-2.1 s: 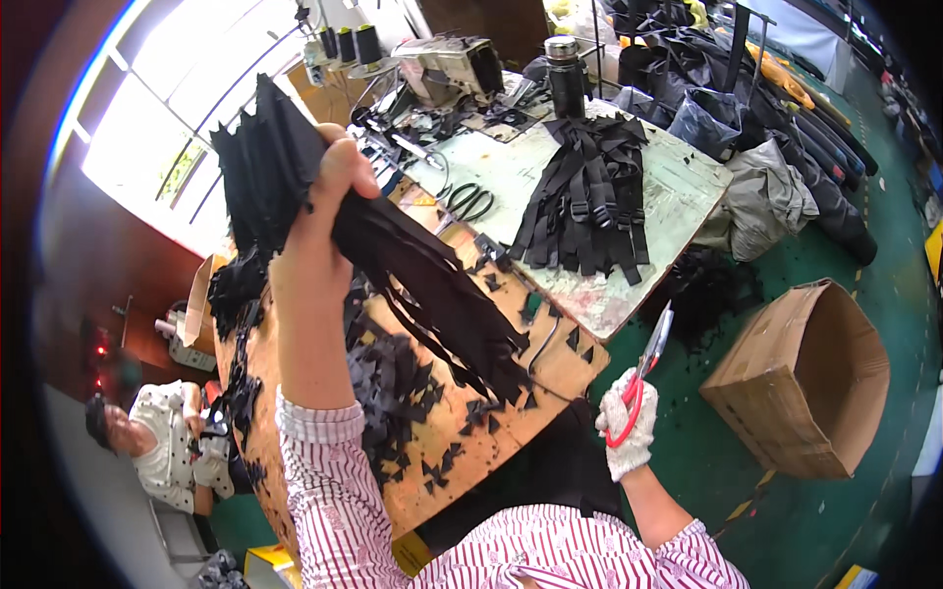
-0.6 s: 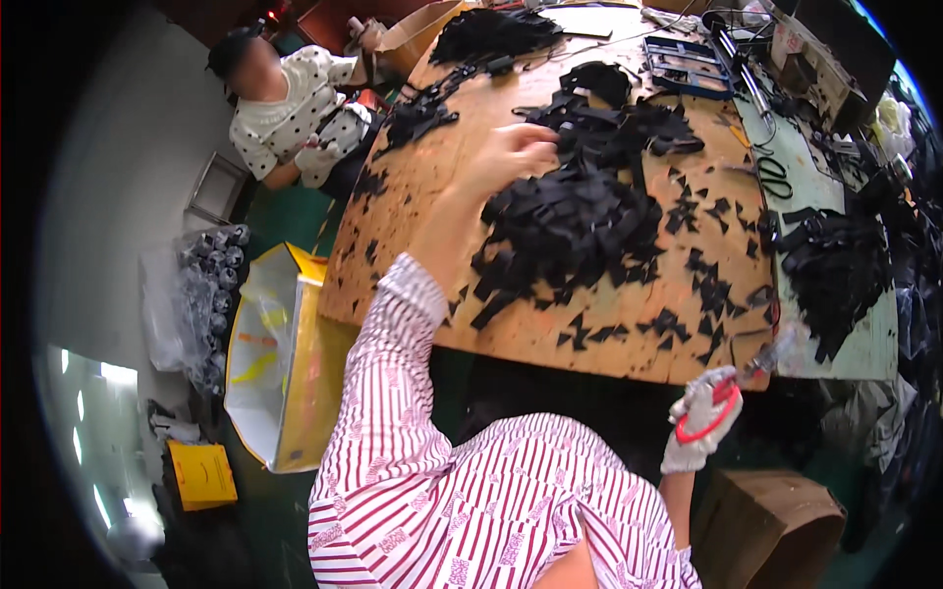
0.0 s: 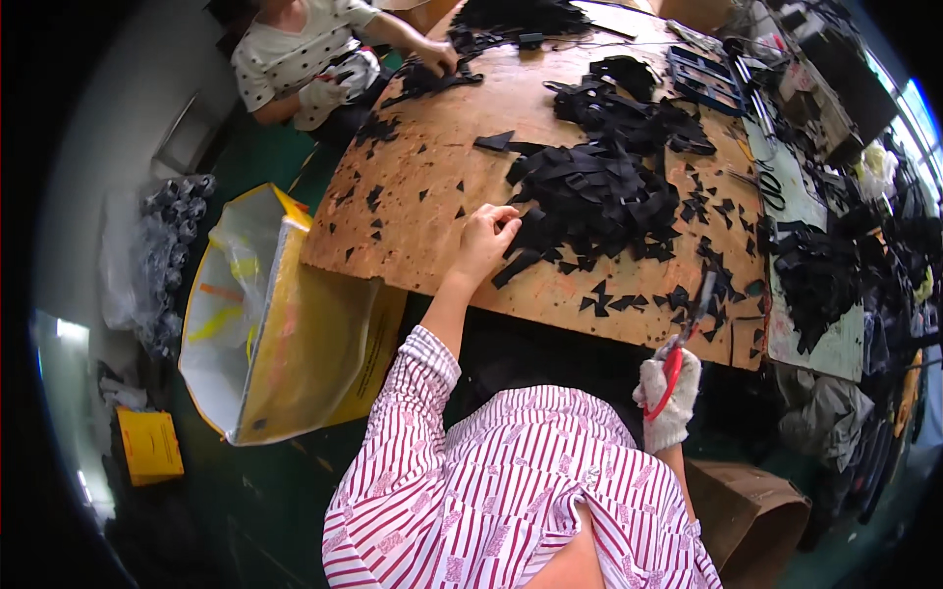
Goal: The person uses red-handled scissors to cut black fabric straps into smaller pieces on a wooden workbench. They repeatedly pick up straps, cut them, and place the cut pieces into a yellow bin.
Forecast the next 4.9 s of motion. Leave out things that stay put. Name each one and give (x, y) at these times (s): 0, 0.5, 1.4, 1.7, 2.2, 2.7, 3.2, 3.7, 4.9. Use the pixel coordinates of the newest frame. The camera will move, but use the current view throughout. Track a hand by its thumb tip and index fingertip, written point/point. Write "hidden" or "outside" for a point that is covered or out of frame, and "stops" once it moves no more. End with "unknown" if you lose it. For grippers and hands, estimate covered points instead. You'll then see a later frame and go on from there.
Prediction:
red-handled scissors: (679, 348) (650, 343) (616, 337) (614, 340) (610, 345) (608, 343) (623, 343) (640, 343) (637, 342)
small bunch of black straps: (528, 236) (541, 247) (587, 266) (597, 284) (594, 294) (596, 303) (595, 310) (452, 148) (538, 173)
left hand: (511, 221)/(510, 210) (537, 219)/(548, 203) (576, 266)/(579, 271) (586, 285)/(589, 290) (594, 296)/(591, 306) (597, 305)/(595, 314) (594, 311)/(591, 319) (453, 145)/(450, 130) (536, 158)/(539, 148)
right hand: (649, 361)/(664, 355) (623, 362)/(641, 356) (596, 384)/(623, 351) (596, 383)/(622, 350) (591, 383)/(615, 359) (588, 378)/(608, 359) (610, 372)/(612, 357) (625, 355)/(625, 354) (621, 363)/(630, 357)

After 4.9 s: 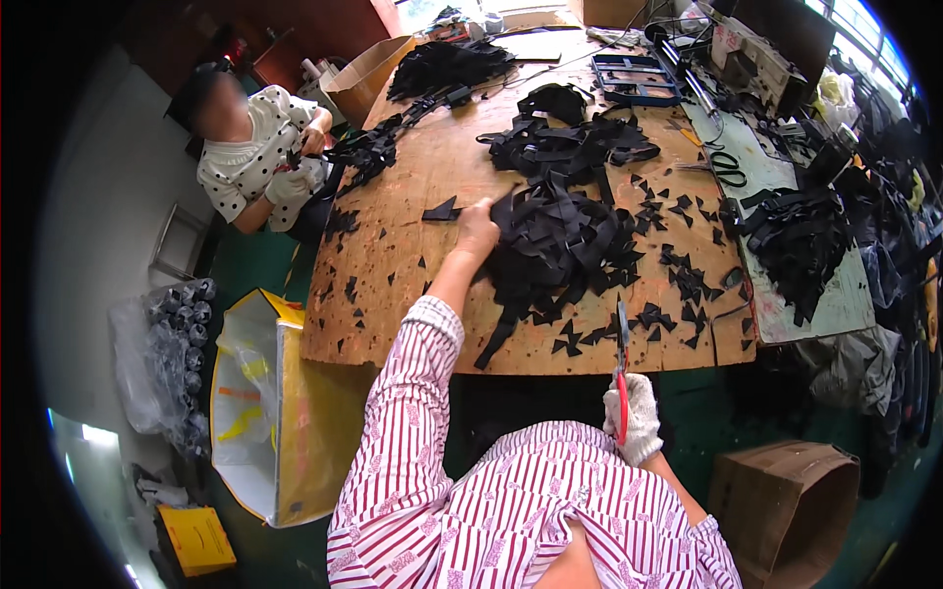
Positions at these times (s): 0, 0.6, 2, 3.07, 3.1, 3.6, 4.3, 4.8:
red-handled scissors: (622, 371) (593, 352) (595, 366) (633, 358) (633, 358) (628, 364) (622, 365) (624, 320)
small bunch of black straps: (498, 228) (505, 290) (540, 340) (348, 283) (342, 281) (403, 244) (445, 224) (472, 247)
left hand: (493, 214)/(493, 204) (516, 289)/(524, 297) (562, 335)/(557, 342) (306, 257)/(319, 253) (303, 255)/(312, 253) (418, 230)/(414, 230) (457, 223)/(440, 215) (475, 248)/(466, 233)
right hand: (609, 394)/(619, 386) (580, 390)/(602, 360) (581, 396)/(595, 376) (619, 372)/(621, 373) (619, 373)/(621, 374) (618, 377)/(619, 381) (611, 384)/(616, 377) (596, 355)/(620, 335)

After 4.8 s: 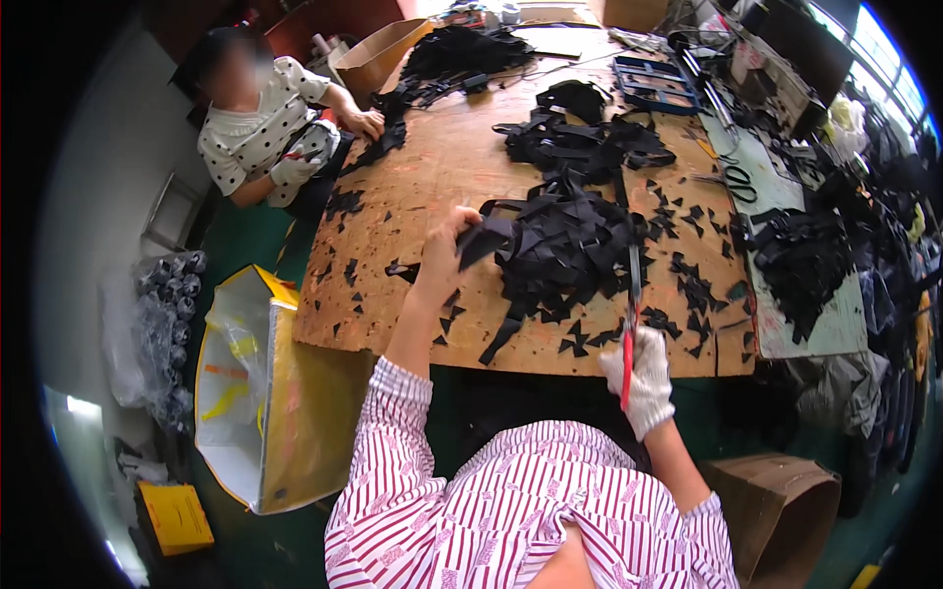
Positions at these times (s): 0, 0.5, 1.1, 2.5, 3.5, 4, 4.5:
red-handled scissors: (631, 324) (629, 310) (609, 332) (592, 366) (601, 370) (603, 373) (634, 365)
small bunch of black straps: (480, 240) (550, 338) (517, 315) (551, 333) (566, 350) (567, 353) (450, 327)
left hand: (483, 241)/(476, 224) (570, 328)/(576, 296) (538, 303)/(545, 304) (564, 325)/(560, 339) (575, 353)/(577, 342) (570, 357)/(576, 343) (474, 324)/(464, 296)
right hand: (601, 358)/(626, 339) (600, 341)/(627, 316) (591, 369)/(613, 347) (578, 406)/(599, 376) (586, 403)/(601, 379) (592, 401)/(598, 383) (618, 380)/(618, 380)

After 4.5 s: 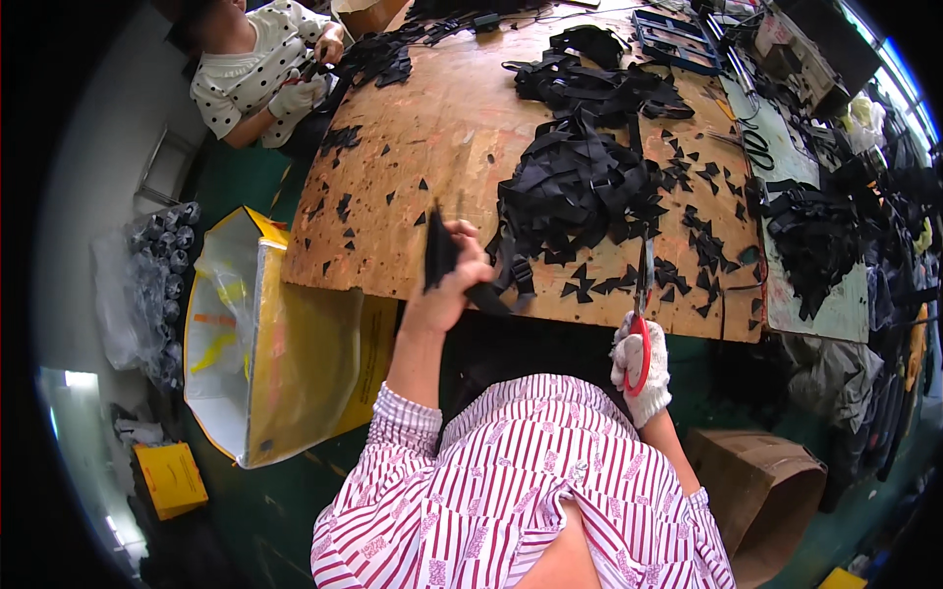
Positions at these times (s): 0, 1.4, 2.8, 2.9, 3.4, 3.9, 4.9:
red-handled scissors: (641, 318) (627, 323) (616, 307) (616, 307) (611, 312) (609, 312) (629, 302)
small bunch of black straps: (449, 259) (468, 156) (569, 251) (569, 251) (572, 265) (567, 268) (530, 252)
left hand: (476, 257)/(467, 227) (495, 138)/(506, 129) (595, 255)/(589, 258) (596, 256)/(590, 260) (597, 268)/(585, 272) (592, 274)/(582, 275) (557, 260)/(551, 238)
right hand: (624, 332)/(623, 332) (608, 342)/(621, 334) (596, 341)/(623, 313) (596, 341)/(623, 314) (590, 342)/(611, 327) (591, 339)/(608, 328) (614, 319)/(614, 312)

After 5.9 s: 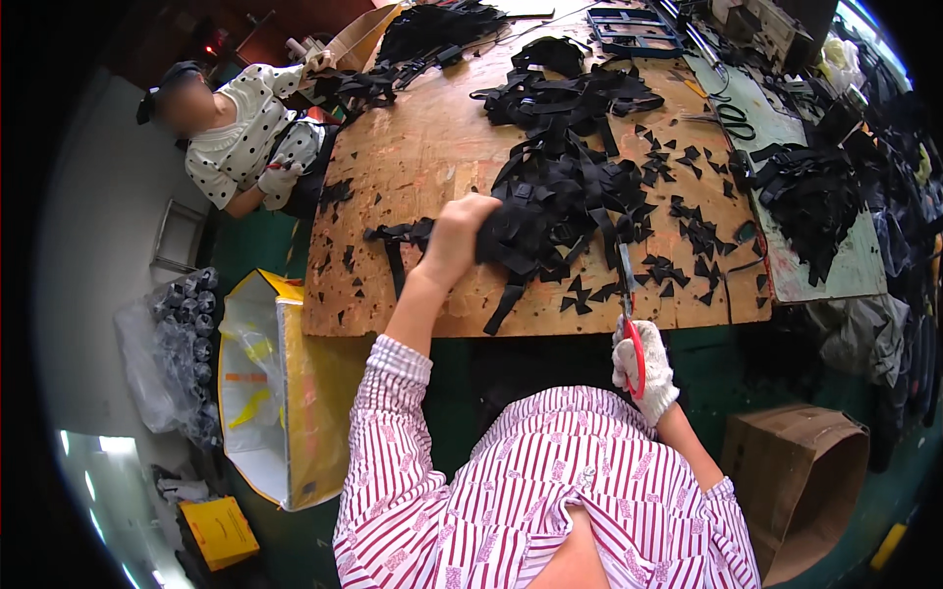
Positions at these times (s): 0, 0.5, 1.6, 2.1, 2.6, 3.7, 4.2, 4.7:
red-handled scissors: (629, 321) (632, 321) (606, 315) stops
small bunch of black straps: (504, 236) (515, 226) (538, 263) (544, 265) (547, 267) (554, 280) stops
left hand: (487, 218)/(497, 201) (501, 204)/(509, 195) (563, 257)/(562, 268) (570, 264)/(571, 271) (574, 269)/(570, 282) (580, 284)/(571, 295) (580, 288)/(569, 299) (573, 288)/(567, 295)
right hand: (619, 336)/(623, 338) (619, 343)/(625, 336) (594, 352)/(621, 319) (594, 350)/(620, 316) (593, 351)/(616, 323) (590, 351)/(606, 336) (591, 349)/(604, 334) (598, 340)/(607, 326)

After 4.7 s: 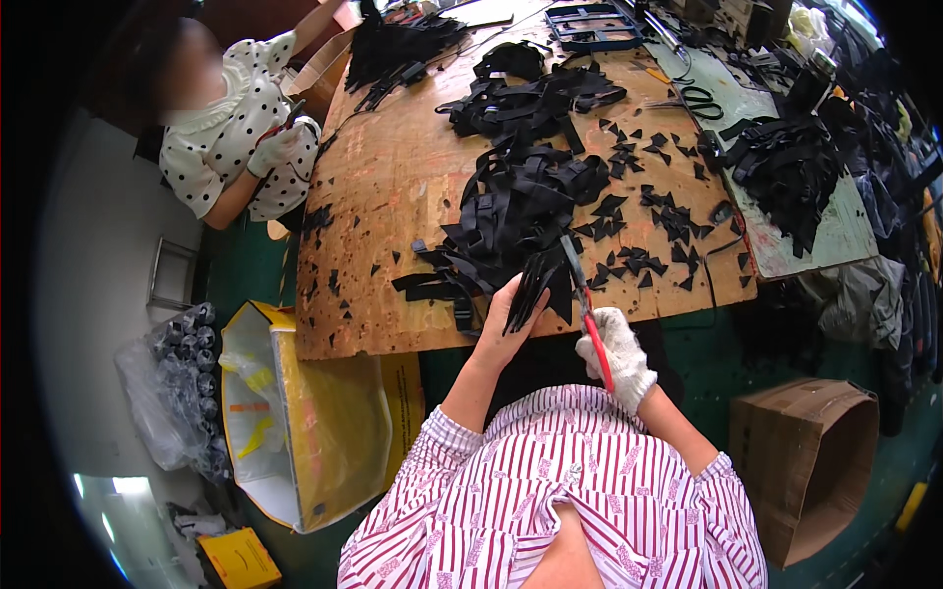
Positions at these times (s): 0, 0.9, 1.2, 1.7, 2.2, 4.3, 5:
red-handled scissors: (586, 312) (636, 304) (640, 310) (621, 309) (604, 312) (609, 296) (634, 302)
small bunch of black straps: (529, 289) (445, 196) (546, 204) (527, 215) (472, 221) (538, 288) (327, 223)
left hand: (549, 288)/(544, 295) (439, 185)/(440, 170) (525, 196)/(539, 181) (504, 219)/(522, 203) (508, 220)/(505, 226) (551, 279)/(548, 280) (340, 186)/(345, 186)
right hand: (581, 337)/(590, 322) (619, 321)/(626, 318) (625, 324)/(632, 320) (608, 328)/(616, 323) (589, 341)/(605, 323) (595, 312)/(600, 305) (622, 312)/(624, 311)

